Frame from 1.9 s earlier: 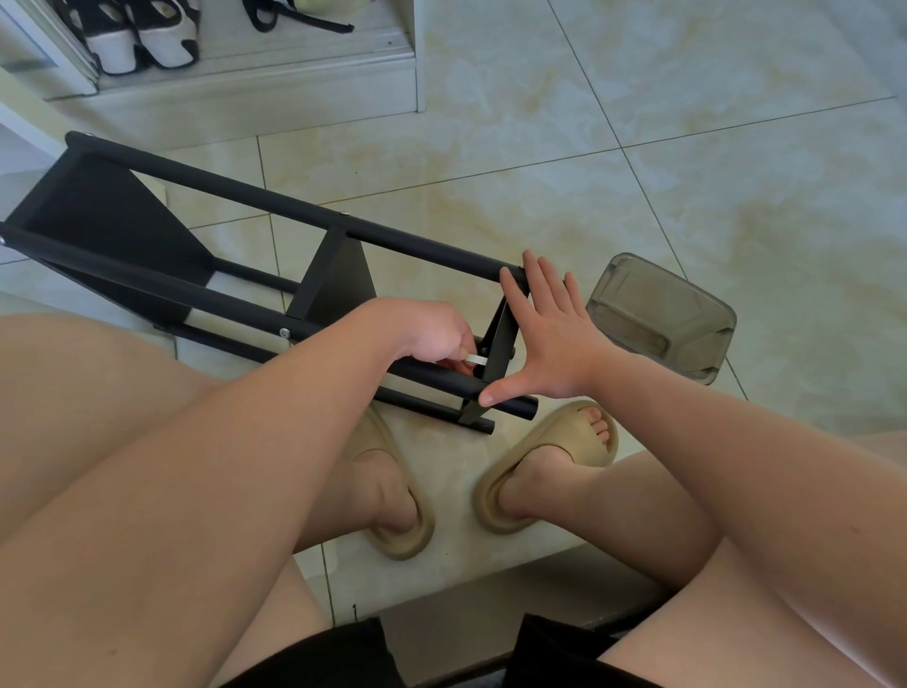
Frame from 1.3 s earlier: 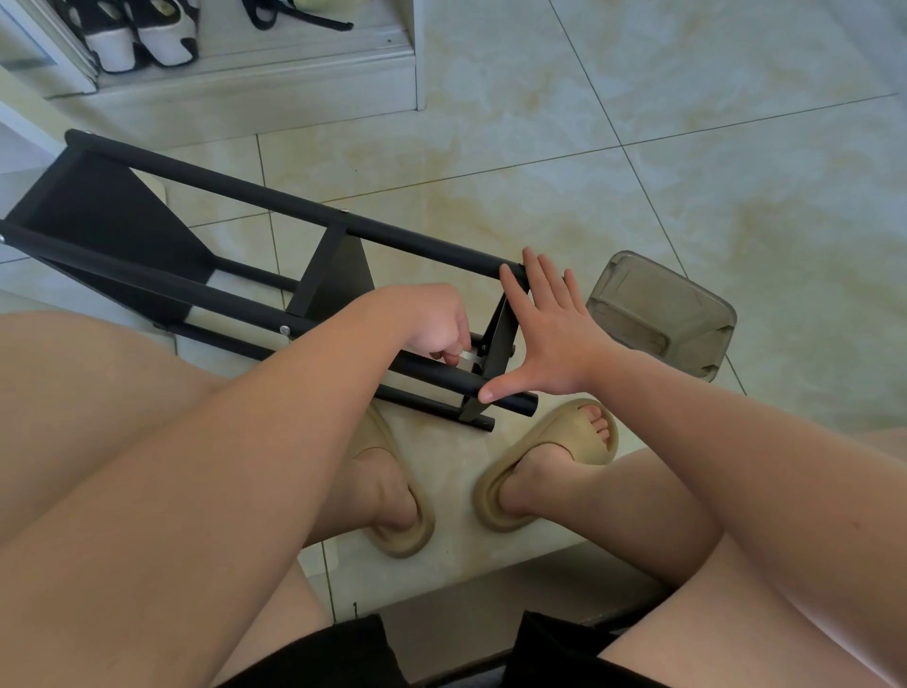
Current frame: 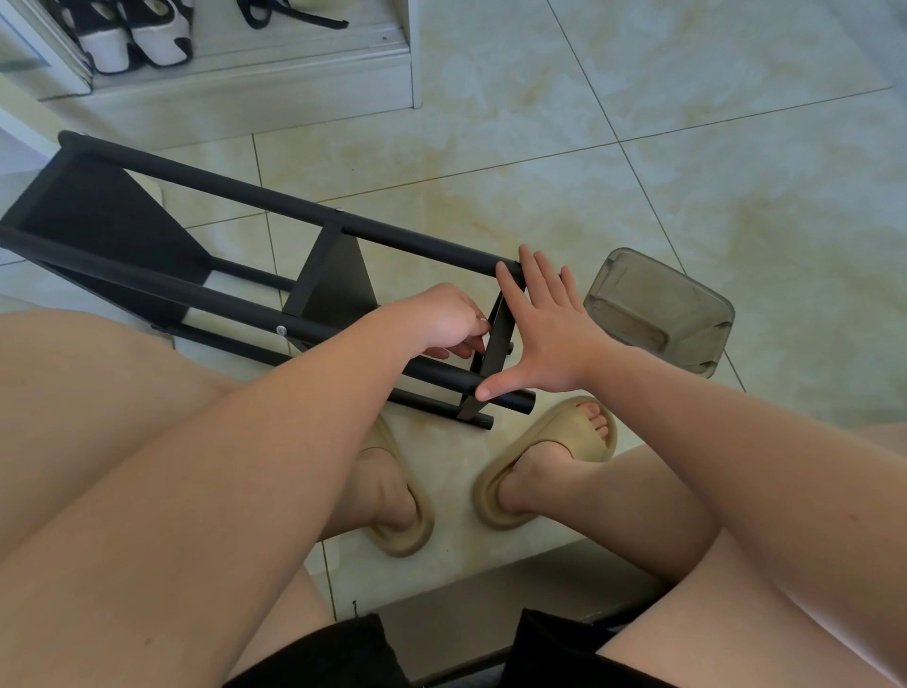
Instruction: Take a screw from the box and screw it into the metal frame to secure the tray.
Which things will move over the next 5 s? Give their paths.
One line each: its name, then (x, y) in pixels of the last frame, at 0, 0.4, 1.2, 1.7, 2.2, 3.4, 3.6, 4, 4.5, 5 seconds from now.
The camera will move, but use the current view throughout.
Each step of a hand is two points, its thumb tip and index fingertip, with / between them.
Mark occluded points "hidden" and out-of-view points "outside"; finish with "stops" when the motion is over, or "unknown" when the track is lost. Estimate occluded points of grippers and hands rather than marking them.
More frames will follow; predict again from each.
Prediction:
small silver wrench: (482, 336) (482, 337) (480, 339) (476, 343) (472, 348) (468, 352) (480, 343) (480, 327) stops
left hand: (484, 318)/(486, 325) (479, 322)/(486, 338) (473, 323)/(478, 333) (467, 331)/(478, 341) (454, 347)/(461, 361) (457, 338)/(470, 348) (475, 333)/(479, 346) (475, 315)/(481, 317) (480, 312)/(484, 312) (488, 320)/(483, 331)

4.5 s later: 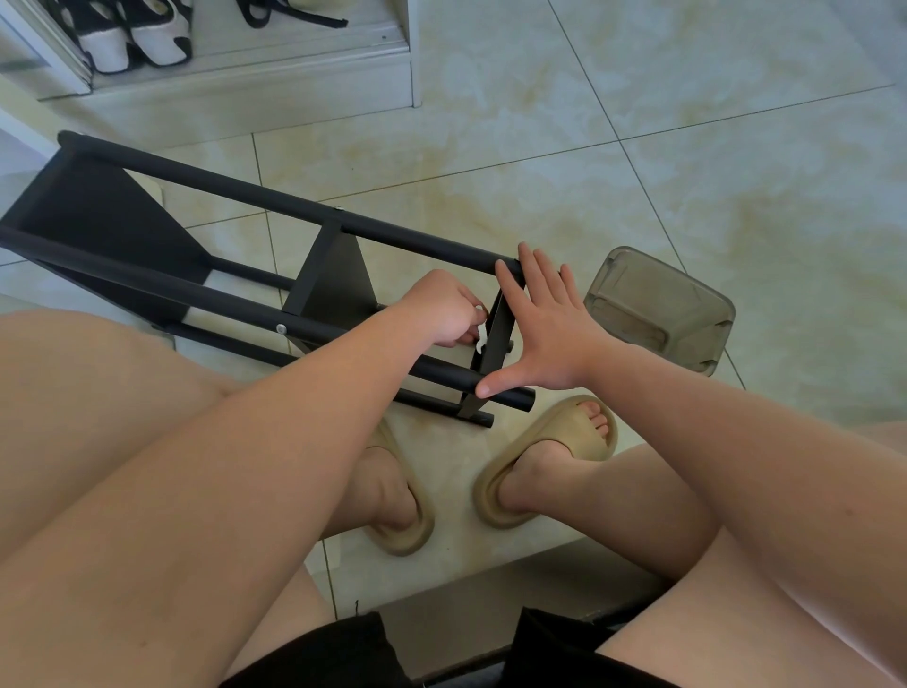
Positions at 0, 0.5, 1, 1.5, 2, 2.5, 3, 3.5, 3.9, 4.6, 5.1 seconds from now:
black metal three-tier rack: (323, 279) (322, 280) (323, 279) (323, 280) (323, 280) (322, 280) (322, 280) (324, 280) (326, 300) (416, 286) (440, 287)
small silver wrench: (480, 329) (484, 331) (482, 335) (480, 339) (477, 342) (472, 347) (469, 352) (460, 358) (323, 242) (434, 252) (407, 288)
left hand: (480, 311)/(483, 311) (487, 319)/(483, 330) (480, 324)/(482, 338) (474, 325)/(478, 336) (470, 328)/(477, 340) (461, 336)/(469, 354) (459, 345)/(460, 363) (431, 344)/(426, 358) (298, 259)/(297, 258) (414, 254)/(426, 268) (382, 300)/(392, 302)
right hand: (470, 389)/(501, 259) (470, 391)/(501, 258) (470, 391)/(499, 259) (469, 390)/(500, 260) (469, 390)/(500, 260) (470, 390)/(499, 260) (471, 389)/(500, 259) (470, 389)/(502, 258) (408, 413)/(397, 334) (558, 307)/(536, 280) (474, 318)/(473, 303)

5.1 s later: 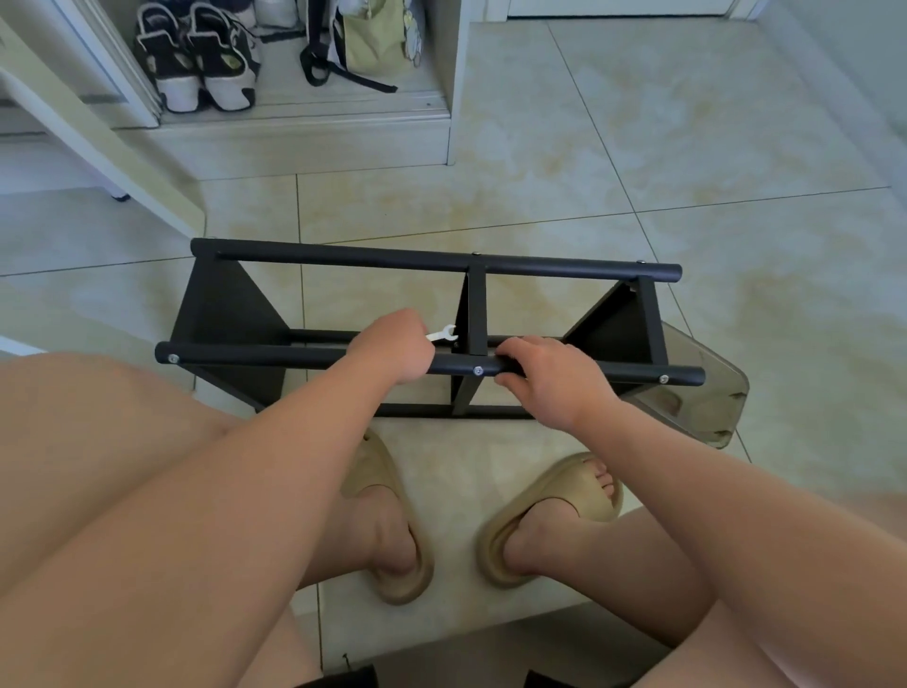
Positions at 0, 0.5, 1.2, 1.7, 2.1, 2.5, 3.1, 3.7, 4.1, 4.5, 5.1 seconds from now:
black metal three-tier rack: (469, 338) (489, 346) stops
small silver wrench: (437, 335) (463, 352) (465, 356) (480, 347) (486, 335) (484, 340) (486, 338) (483, 343) (481, 350) (480, 357) (473, 362)
left hand: (413, 344)/(421, 347) (438, 358)/(447, 370) (445, 353)/(450, 369) (480, 333)/(478, 336) (483, 322)/(485, 324) (482, 329)/(485, 328) (484, 326)/(488, 327) (477, 326)/(481, 340) (473, 343)/(482, 353) (470, 353)/(481, 364) (464, 355)/(469, 367)
right hand: (500, 370)/(499, 355) (492, 395)/(508, 307) (489, 390)/(491, 281) stops

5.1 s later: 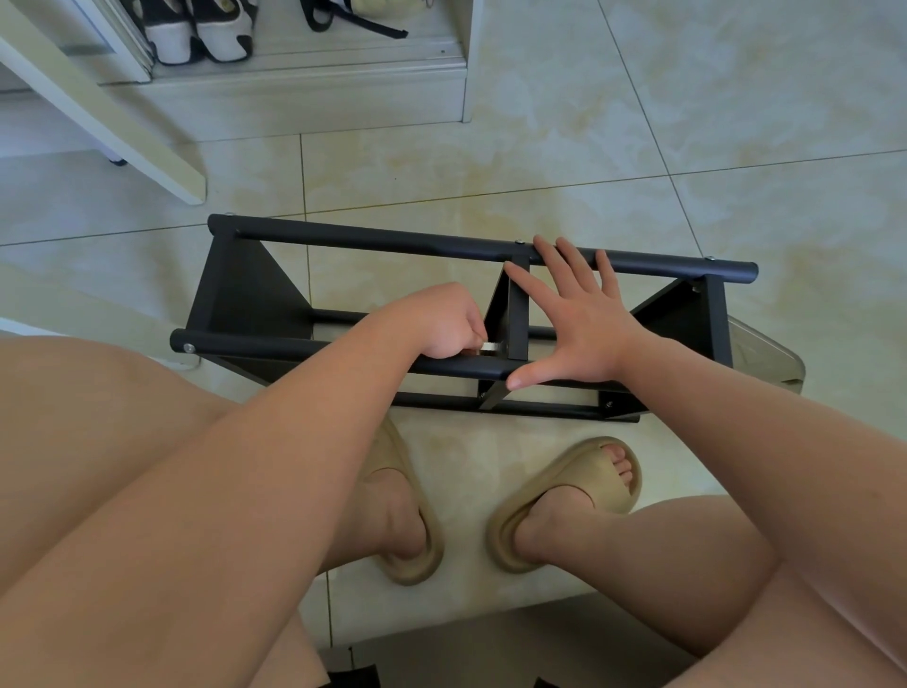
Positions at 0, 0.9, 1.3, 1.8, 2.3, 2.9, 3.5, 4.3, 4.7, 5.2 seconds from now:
small silver wrench: (486, 346) (496, 317) (500, 317) (499, 322) (497, 327) (493, 337) (492, 347) (499, 325) (495, 324) (500, 316)
left hand: (477, 338)/(481, 351) (492, 305)/(495, 306) (495, 302)/(502, 304) (489, 305)/(496, 313) (486, 313)/(495, 322) (476, 332)/(491, 345) (478, 345)/(489, 353) (502, 314)/(496, 318) (495, 309)/(499, 307) (493, 300)/(496, 302)

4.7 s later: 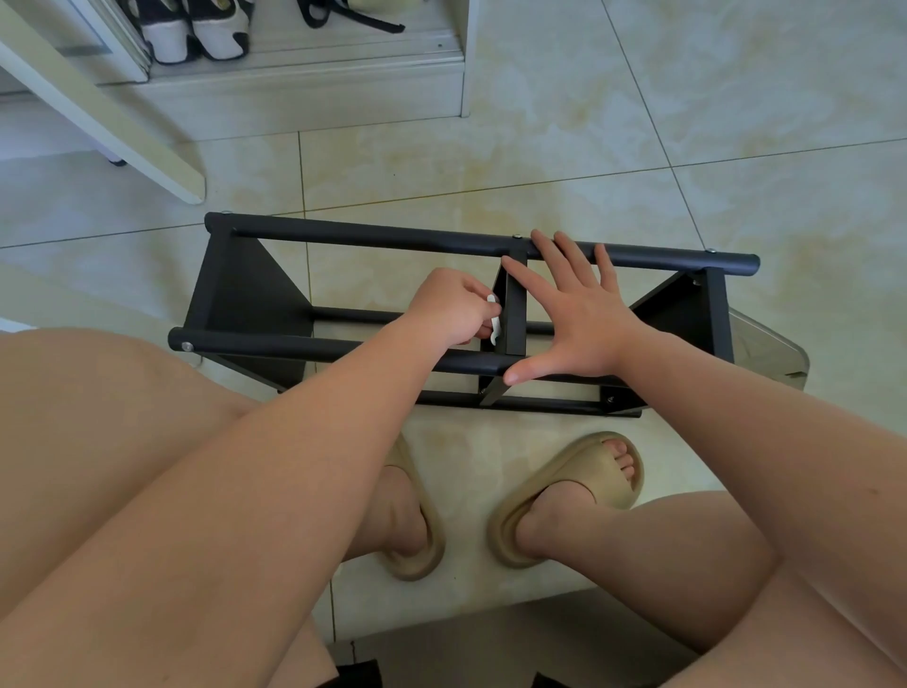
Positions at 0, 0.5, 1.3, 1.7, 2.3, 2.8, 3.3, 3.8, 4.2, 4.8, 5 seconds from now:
small silver wrench: (493, 319) (498, 311) (496, 320) (494, 325) (490, 336) (491, 343) (486, 336) (493, 317) stops
left hand: (493, 304)/(497, 302) (491, 295)/(494, 297) (483, 307)/(492, 317) (479, 313)/(493, 326) (477, 331)/(491, 346) (473, 345)/(482, 352) (472, 325)/(489, 333) (493, 316)/(498, 312) (488, 298)/(491, 301) (492, 304)/(493, 316) (486, 306)/(492, 316)

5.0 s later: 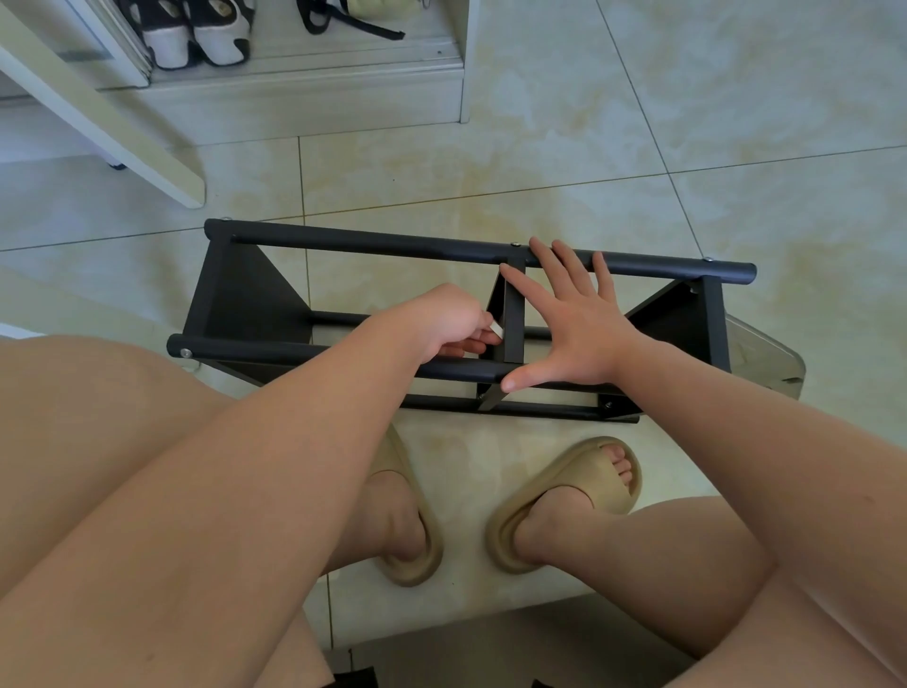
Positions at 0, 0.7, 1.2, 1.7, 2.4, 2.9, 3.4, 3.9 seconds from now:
black metal three-tier rack: (507, 331) (507, 331) (507, 331) (506, 333) (500, 330) (474, 257) (455, 237) (457, 232)
small silver wrench: (495, 326) (491, 334) (490, 341) (490, 350) (478, 211) (435, 168) (427, 253) (445, 288)
left hand: (485, 312)/(491, 322) (478, 326)/(490, 331) (477, 336)/(492, 349) (475, 350)/(484, 359) (453, 211)/(450, 227) (412, 175)/(417, 173) (405, 251)/(406, 253) (426, 286)/(429, 298)
right hand: (496, 383)/(504, 261) (497, 383)/(505, 261) (497, 382)/(504, 260) (499, 384)/(504, 261) (564, 263)/(559, 257) (527, 194)/(527, 192) (491, 282)/(488, 273) (482, 322)/(482, 256)

